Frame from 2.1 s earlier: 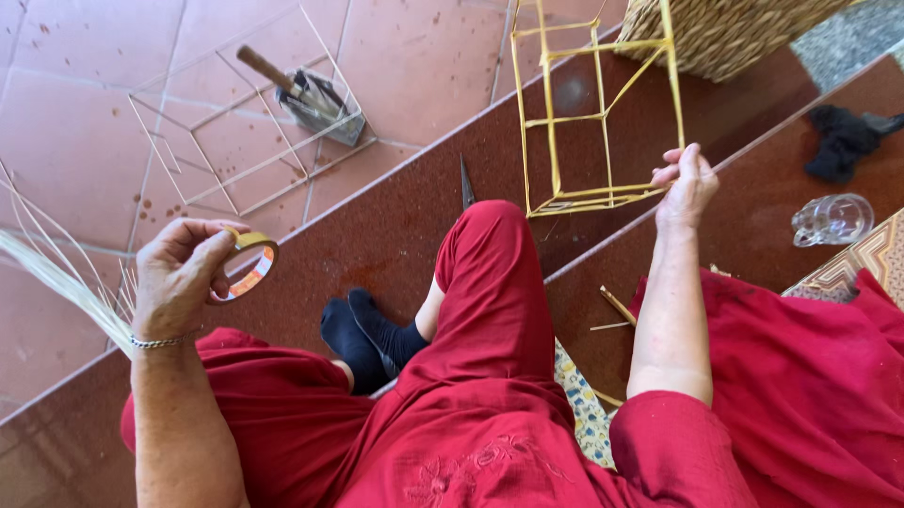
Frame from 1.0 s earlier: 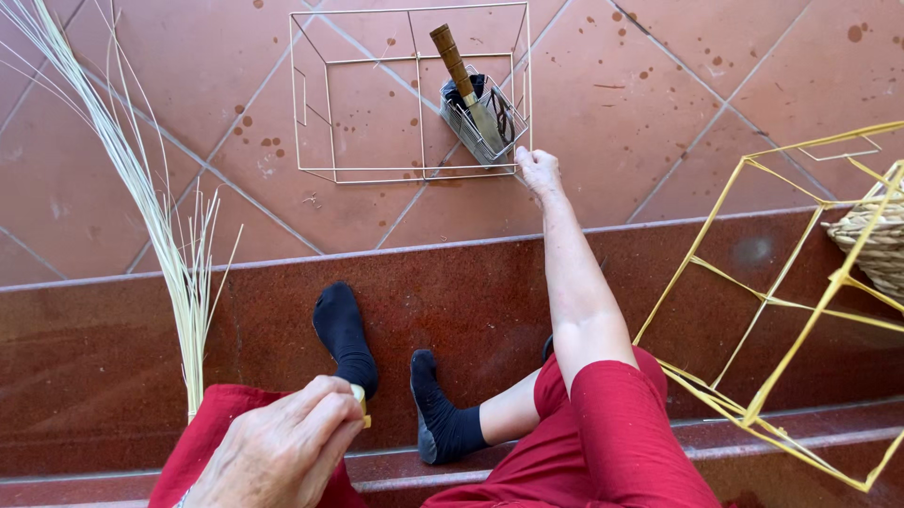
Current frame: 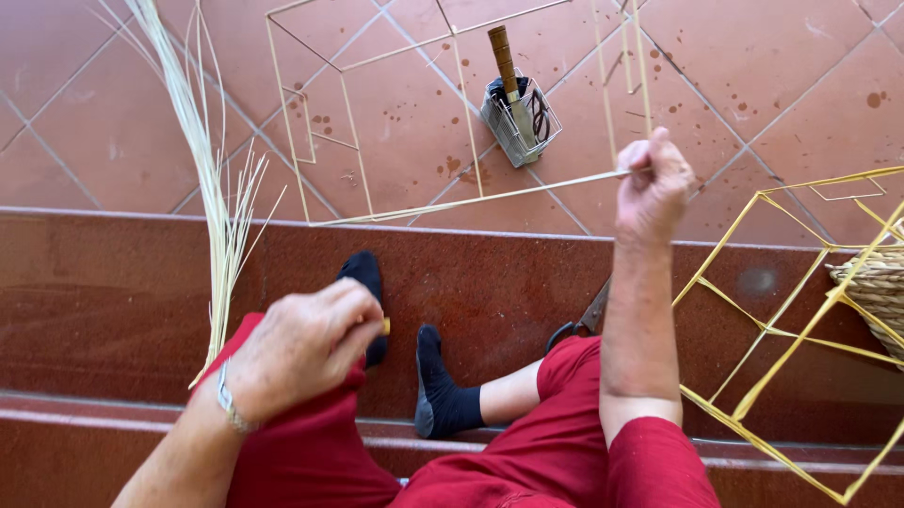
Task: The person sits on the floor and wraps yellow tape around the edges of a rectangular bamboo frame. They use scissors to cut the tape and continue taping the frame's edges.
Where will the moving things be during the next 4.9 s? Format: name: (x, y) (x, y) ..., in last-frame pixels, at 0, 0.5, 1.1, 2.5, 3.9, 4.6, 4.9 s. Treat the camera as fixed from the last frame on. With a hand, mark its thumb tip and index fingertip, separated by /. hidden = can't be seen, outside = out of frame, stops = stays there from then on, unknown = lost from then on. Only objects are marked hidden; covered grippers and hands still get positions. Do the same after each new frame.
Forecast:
pale thin rectangular frame: (459, 106) (528, 299) (444, 270) (482, 326) (481, 294) (474, 300) (474, 302)
roll of yellow tape: (379, 326) (350, 306) (264, 304) (479, 471) (374, 418) hidden hidden
left hand: (378, 331)/(368, 320) (349, 302)/(337, 297) (257, 260)/(252, 262) outside/(493, 459) (390, 416)/(382, 392) (389, 388)/(404, 376) (426, 394)/(403, 387)
right hand: (661, 133)/(644, 163) (620, 270)/(603, 277) (368, 359)/(378, 332) (548, 429)/(546, 432) (604, 336)/(628, 333) (585, 351)/(577, 343) (571, 374)/(580, 366)

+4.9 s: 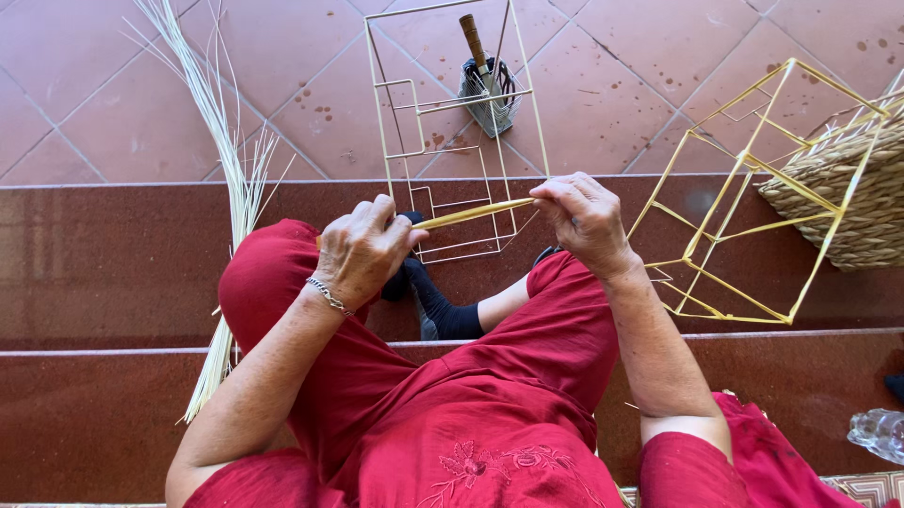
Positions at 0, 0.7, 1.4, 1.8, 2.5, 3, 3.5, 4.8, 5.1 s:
pale thin rectangular frame: (455, 134) (464, 134) (439, 150) (434, 152) (440, 149) (410, 156) (410, 153) (440, 150) (453, 154)
roll of yellow tape: hidden hidden (416, 276) (424, 274) hidden hidden hidden (459, 229) (345, 224)
left hand: (420, 237)/(401, 232) (442, 238)/(438, 231) (505, 262)/(487, 270) (512, 257)/(493, 263) (503, 260)/(493, 257) (518, 245)/(509, 242) (521, 252)/(512, 206) (474, 261)/(448, 246) (359, 215)/(361, 225)
right hand: (534, 200)/(540, 190) (560, 180)/(562, 176) (546, 181)/(526, 177) (537, 188)/(514, 189) (514, 223)/(493, 235) (517, 201)/(492, 215) (528, 200)/(521, 211) (546, 214)/(541, 220) (565, 209)/(562, 215)

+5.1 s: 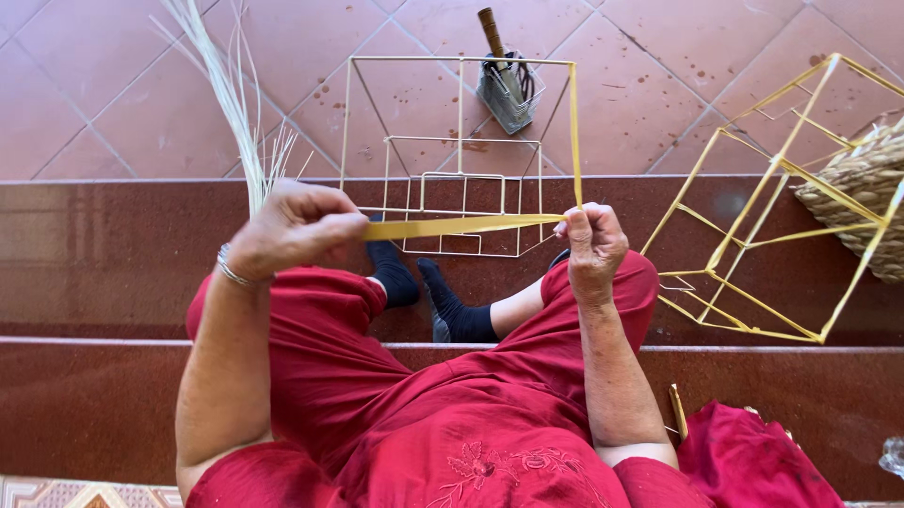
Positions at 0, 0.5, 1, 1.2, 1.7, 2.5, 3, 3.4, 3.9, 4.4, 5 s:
pale thin rectangular frame: (460, 155) (452, 150) (460, 139) (473, 132) (474, 108) (475, 119) (475, 127) (474, 124) (461, 139) (454, 131) (460, 131)
roll of yellow tape: (346, 230) (302, 210) (297, 209) (295, 209) hidden hidden hidden hidden (359, 251) (348, 254) (355, 258)
left hand: (360, 221)/(363, 231) (337, 209)/(306, 208) (352, 202)/(354, 192) (390, 206)/(375, 203) (411, 193)/(402, 195) (416, 209)/(411, 200) (424, 223)/(413, 218) (445, 229)/(432, 233) (450, 241)/(434, 242) (443, 243)/(425, 251) (444, 249)/(429, 252)
right hand: (576, 214)/(573, 220) (581, 205)/(576, 212) (590, 194)/(582, 200) (610, 166)/(598, 166) (564, 137)/(537, 104) (440, 195)/(433, 209) (501, 170)/(492, 163) (494, 168)/(495, 156) (517, 174)/(509, 172) (550, 143)/(535, 145) (567, 129)/(544, 143)

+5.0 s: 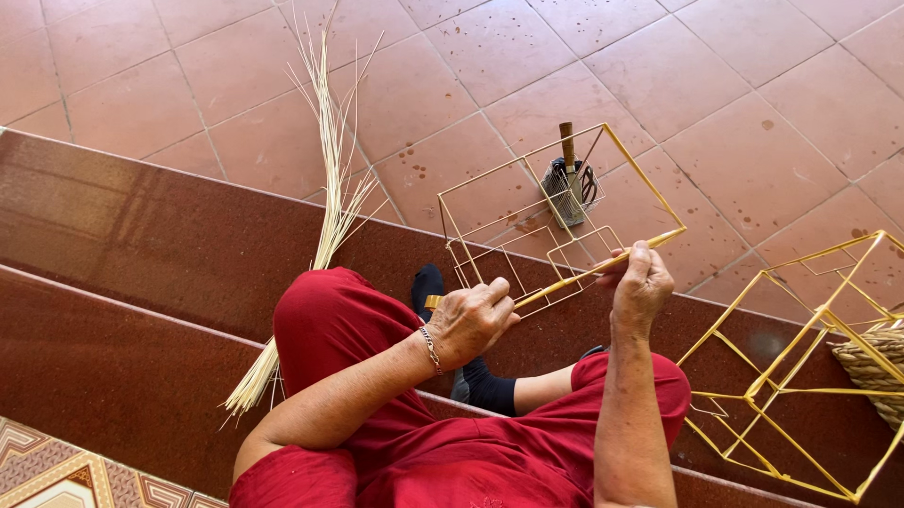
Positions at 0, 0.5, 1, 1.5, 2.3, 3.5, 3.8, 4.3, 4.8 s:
pale thin rectangular frame: (554, 222) (555, 220) (551, 216) (557, 203) (589, 193) (546, 247) (543, 246) (551, 242) (551, 238)
roll of yellow tape: (435, 302) (438, 303) (454, 310) (470, 317) (512, 291) (516, 308) (443, 305) (408, 294) (402, 294)
left hand: (516, 317)/(502, 315) (523, 315)/(510, 307) (518, 314)/(508, 300) (475, 320)/(477, 303) (480, 279)/(495, 312) (512, 296)/(506, 309) (435, 287)/(432, 299) (434, 293)/(403, 290) (437, 294)/(442, 287)
right hand: (645, 244)/(620, 250) (648, 241)/(638, 241) (638, 240)/(619, 255) (509, 295)/(509, 284) (554, 227)/(560, 240) (666, 287)/(672, 284) (662, 282)/(669, 280) (660, 280)/(668, 280) (668, 279)/(683, 294)

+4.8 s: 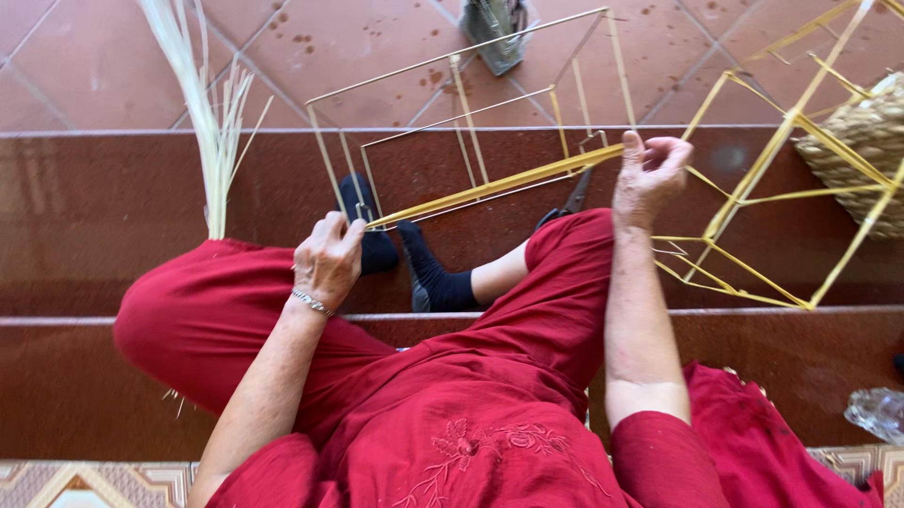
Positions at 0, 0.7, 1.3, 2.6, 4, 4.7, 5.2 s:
roll of yellow tape: (317, 249) (303, 255) (310, 256) hidden hidden hidden (355, 248)
left hand: (357, 237)/(359, 229) (373, 233)/(369, 235) (376, 235)/(380, 228) (387, 238)/(374, 240) (374, 246)/(364, 230) (366, 251)/(362, 244) (372, 260)/(347, 232)
right hand: (625, 134)/(645, 147) (554, 150)/(558, 147) (617, 110)/(602, 112) (518, 159)/(508, 168) (400, 216)/(399, 220) (388, 238)/(398, 257) (357, 231)/(371, 229)

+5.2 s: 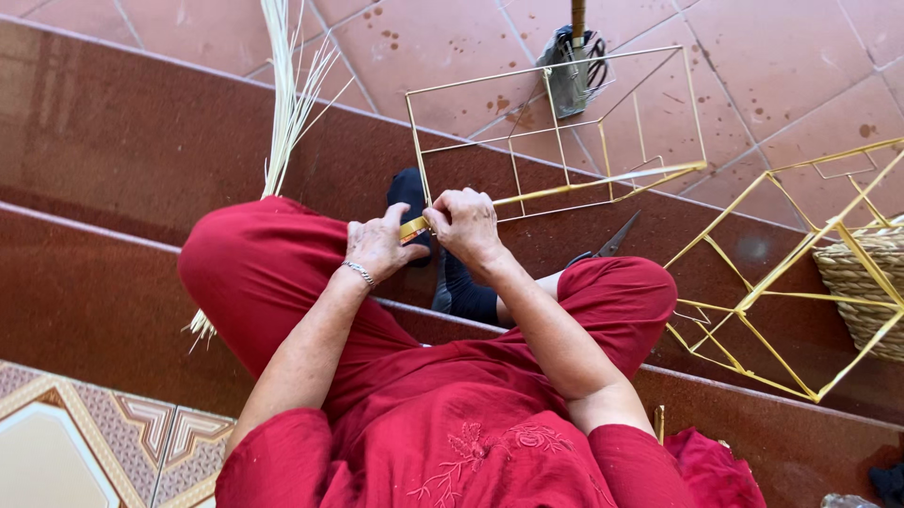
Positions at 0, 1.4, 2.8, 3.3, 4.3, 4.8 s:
pale thin rectangular frame: (557, 134) (574, 124) (599, 122) (595, 118) (616, 139) (620, 147)
roll of yellow tape: (412, 230) (567, 198) (380, 126) (396, 132) (435, 159) (446, 174)
left hand: (425, 245)/(409, 213) (579, 175)/(569, 181) (476, 175)/(465, 161) (480, 180)/(472, 177) (526, 210)/(518, 201) (535, 222)/(528, 215)
right hand: (426, 213)/(438, 216) (664, 221)/(664, 227) (668, 208)/(685, 207) (663, 202)/(682, 201) (610, 204)/(619, 199) (642, 223)/(669, 197)

